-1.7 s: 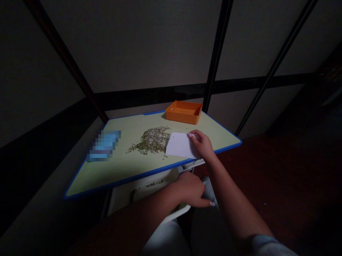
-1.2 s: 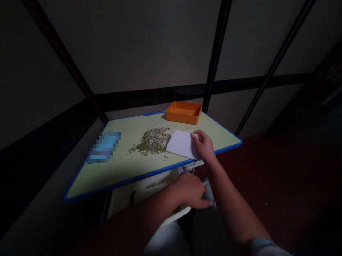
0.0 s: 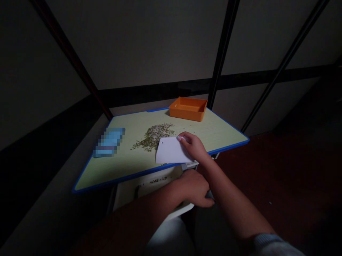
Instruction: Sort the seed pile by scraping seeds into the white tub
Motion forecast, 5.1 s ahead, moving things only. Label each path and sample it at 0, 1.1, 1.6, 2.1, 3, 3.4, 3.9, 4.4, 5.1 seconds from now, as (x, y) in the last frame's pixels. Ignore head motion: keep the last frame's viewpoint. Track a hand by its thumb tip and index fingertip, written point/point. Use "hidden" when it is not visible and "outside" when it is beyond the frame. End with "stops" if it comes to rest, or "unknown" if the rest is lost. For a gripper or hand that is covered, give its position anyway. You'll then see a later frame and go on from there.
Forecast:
white card: (173, 150) (173, 152) (181, 138) (197, 129) (208, 126) (212, 125) (212, 125) (206, 128) (194, 124)
right hand: (179, 138)/(177, 139) (176, 138)/(176, 140) (191, 128)/(191, 132) (205, 122)/(206, 125) unknown

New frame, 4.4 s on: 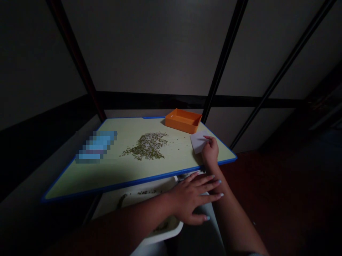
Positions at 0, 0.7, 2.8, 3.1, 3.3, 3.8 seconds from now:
white card: (200, 142) (189, 137) (183, 127) stops
left hand: (207, 223)/(222, 197) (209, 224)/(223, 196) (193, 216)/(212, 188) unknown
right hand: (207, 142)/(204, 138) (195, 138)/(196, 126) (194, 117)/(190, 124) (191, 119)/(186, 122) (191, 119)/(186, 123) (193, 119)/(189, 118)

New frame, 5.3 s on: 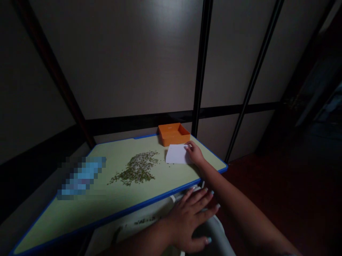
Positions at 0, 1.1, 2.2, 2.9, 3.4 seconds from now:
white card: (178, 154) (178, 161) (175, 167) (169, 171) (171, 164)
left hand: (204, 248)/(219, 208) (209, 246)/(219, 205) (213, 247)/(220, 205) (215, 252)/(223, 211) (217, 255)/(225, 213)
right hand: (185, 147)/(185, 147) (186, 152)/(184, 151) (182, 157)/(181, 156) (177, 160)/(175, 159) (181, 155)/(180, 153)

